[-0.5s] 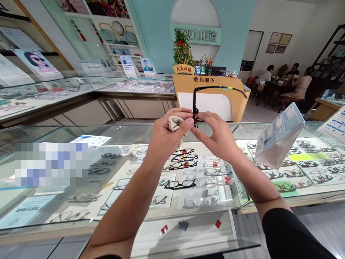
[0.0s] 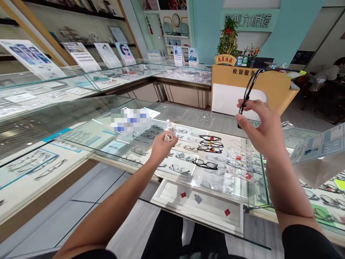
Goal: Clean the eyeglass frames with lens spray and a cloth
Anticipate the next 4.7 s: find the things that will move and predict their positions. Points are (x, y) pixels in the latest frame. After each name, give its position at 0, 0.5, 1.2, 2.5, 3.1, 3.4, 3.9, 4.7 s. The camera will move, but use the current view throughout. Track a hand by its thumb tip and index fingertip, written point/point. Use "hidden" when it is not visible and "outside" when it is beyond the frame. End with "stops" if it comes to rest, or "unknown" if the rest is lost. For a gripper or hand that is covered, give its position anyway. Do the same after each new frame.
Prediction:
black eyeglasses with yellow tag: (247, 95) (250, 96) (254, 97) (237, 109) (247, 100) stops
beige cleaning cloth: (168, 137) (169, 128) (211, 119) (217, 116) (218, 117) (195, 119) (188, 127) hidden
small white spray bottle: (170, 128) (171, 125) (212, 92) (220, 98) (225, 95) (198, 100) (191, 118) (193, 116)
left hand: (179, 138)/(174, 140) (179, 128)/(168, 124) (219, 105)/(215, 97) (225, 90)/(222, 111) (228, 97)/(220, 112) (197, 104)/(194, 104) (191, 123)/(189, 122) unknown
right hand: (235, 115)/(234, 105) (237, 117)/(236, 107) (242, 111)/(238, 103) (232, 118)/(223, 117) (242, 105)/(232, 100) (246, 103)/(233, 101) stops

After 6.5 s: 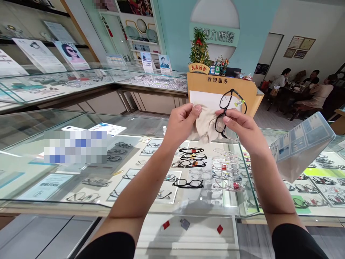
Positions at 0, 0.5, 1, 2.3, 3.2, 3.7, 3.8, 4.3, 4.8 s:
black eyeglasses with yellow tag: (227, 113) (227, 113) (223, 117) (211, 125) (210, 127) (219, 122) (219, 123) (217, 125) (222, 115)
beige cleaning cloth: (205, 124) (195, 140) (198, 141) (190, 138) (189, 137) (189, 137) (187, 137) (188, 136) (193, 139)
left hand: (206, 103)/(196, 119) (202, 112)/(196, 124) (209, 118)/(201, 121) (196, 97)/(190, 105) (198, 97)/(189, 105) (201, 122)/(192, 115) (200, 122)/(192, 120) (196, 123)/(185, 128) (207, 119)/(194, 123)
right hand: (220, 117)/(214, 115) (221, 117)/(212, 114) (217, 123)/(208, 119) (205, 133)/(196, 131) (202, 137)/(193, 134) (212, 131)/(204, 126) (212, 133)/(204, 128) (208, 136)/(205, 135) (211, 125)/(209, 122)

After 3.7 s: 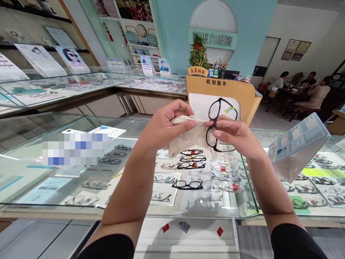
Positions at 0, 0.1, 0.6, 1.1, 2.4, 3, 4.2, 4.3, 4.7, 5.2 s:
black eyeglasses with yellow tag: (217, 124) (217, 124) (215, 126) (220, 117) (223, 115) stops
beige cleaning cloth: (188, 138) (186, 138) (187, 138) (191, 140) (204, 144) (209, 151) (202, 149) (202, 147) (208, 151) (208, 151)
left hand: (199, 123)/(190, 117) (198, 124)/(190, 121) (194, 124)/(184, 130) (205, 121)/(193, 124) (208, 119)/(206, 130) (218, 132)/(218, 127) (212, 133)/(217, 122) (211, 133)/(218, 123) (207, 122)/(216, 117) (223, 136)/(222, 118)
right hand: (210, 132)/(202, 128) (210, 134)/(202, 129) (207, 137)/(203, 136) (209, 126)/(208, 124) (209, 126)/(206, 111) (213, 133)/(203, 118) (215, 133)/(204, 119) (216, 131)/(204, 119) (221, 128)/(208, 119) (218, 131)/(206, 120)

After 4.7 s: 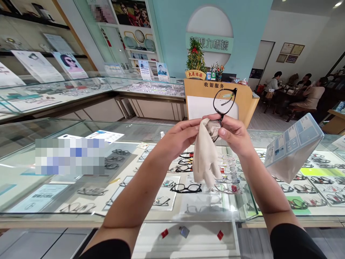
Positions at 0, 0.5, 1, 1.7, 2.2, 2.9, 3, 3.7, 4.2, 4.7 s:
black eyeglasses with yellow tag: (220, 117) (219, 118) (217, 116) (218, 117) (217, 118) (216, 121) (211, 127) (209, 129) stops
beige cleaning cloth: (205, 153) (205, 153) (205, 148) (208, 144) (210, 146) (201, 142) (192, 140) (197, 139) (196, 141) (198, 137)
left hand: (204, 124)/(213, 120) (220, 138)/(219, 120) (220, 130)/(216, 117) (222, 127)/(216, 120) (219, 126)/(216, 122) (197, 109)/(207, 116) (193, 106)/(204, 112) (208, 126)/(208, 117) (205, 127)/(208, 121) (209, 123)/(207, 119)
right hand: (217, 130)/(205, 121) (214, 133)/(203, 122) (214, 124)/(200, 117) (216, 118)/(201, 121) (216, 119)/(201, 119) (216, 123)/(207, 128) (210, 130)/(202, 137) (208, 131)/(204, 142) (205, 132)/(205, 145) (204, 130)/(205, 144)

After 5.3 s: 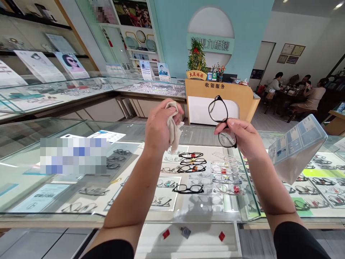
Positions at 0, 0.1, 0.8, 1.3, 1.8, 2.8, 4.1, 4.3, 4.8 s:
black eyeglasses with yellow tag: (224, 122) (225, 124) (222, 132) (207, 108) (206, 109) (209, 111) (205, 111) stops
beige cleaning cloth: (174, 128) (175, 131) (191, 132) (170, 123) (174, 120) (178, 119) (177, 120) (177, 121) (176, 118)
left hand: (180, 104)/(178, 116) (186, 109)/(177, 125) (217, 141)/(207, 111) (195, 117)/(173, 99) (198, 115)/(182, 103) (200, 115)/(187, 103) (200, 115)/(183, 104) (200, 116)/(183, 104) (197, 112)/(184, 102)
right hand: (226, 118)/(216, 132) (225, 119)/(218, 136) (222, 123)/(219, 145) (226, 122)/(235, 107) (223, 119)/(228, 113) (224, 120)/(230, 111) (219, 118)/(226, 112) (218, 119)/(223, 110) (219, 120)/(224, 108)

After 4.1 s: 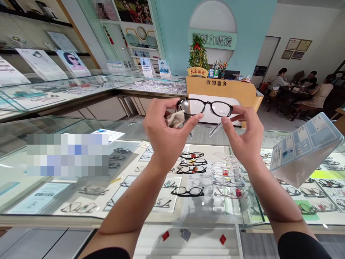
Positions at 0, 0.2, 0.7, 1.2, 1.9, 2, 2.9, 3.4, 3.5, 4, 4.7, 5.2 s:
black eyeglasses with yellow tag: (205, 109) (204, 109) (205, 107) (206, 105) (204, 103) (204, 103) (210, 108) (209, 109) (209, 109) (216, 108) (225, 115) (206, 149)
beige cleaning cloth: (175, 119) (175, 120) (174, 117) (174, 116) (175, 117) (175, 118) (180, 123) (180, 124) (178, 124) (193, 147) (193, 167) (161, 177)
left hand: (200, 114)/(181, 101) (200, 115)/(182, 101) (197, 110)/(182, 99) (197, 111)/(183, 100) (199, 110)/(177, 88) (199, 111)/(177, 87) (204, 116)/(183, 93) (205, 118)/(180, 93) (206, 119)/(180, 94) (204, 109)/(200, 111) (219, 115)/(213, 131) (182, 136)/(180, 144)
right hand: (221, 117)/(228, 110) (220, 118)/(226, 108) (221, 119)/(227, 106) (220, 121)/(226, 99) (225, 122)/(231, 100) (227, 120)/(232, 101) (240, 111)/(241, 110) (237, 109)/(239, 110) (237, 109)/(237, 109) (226, 116)/(221, 102) (216, 129)/(214, 123) (204, 158)/(209, 153)

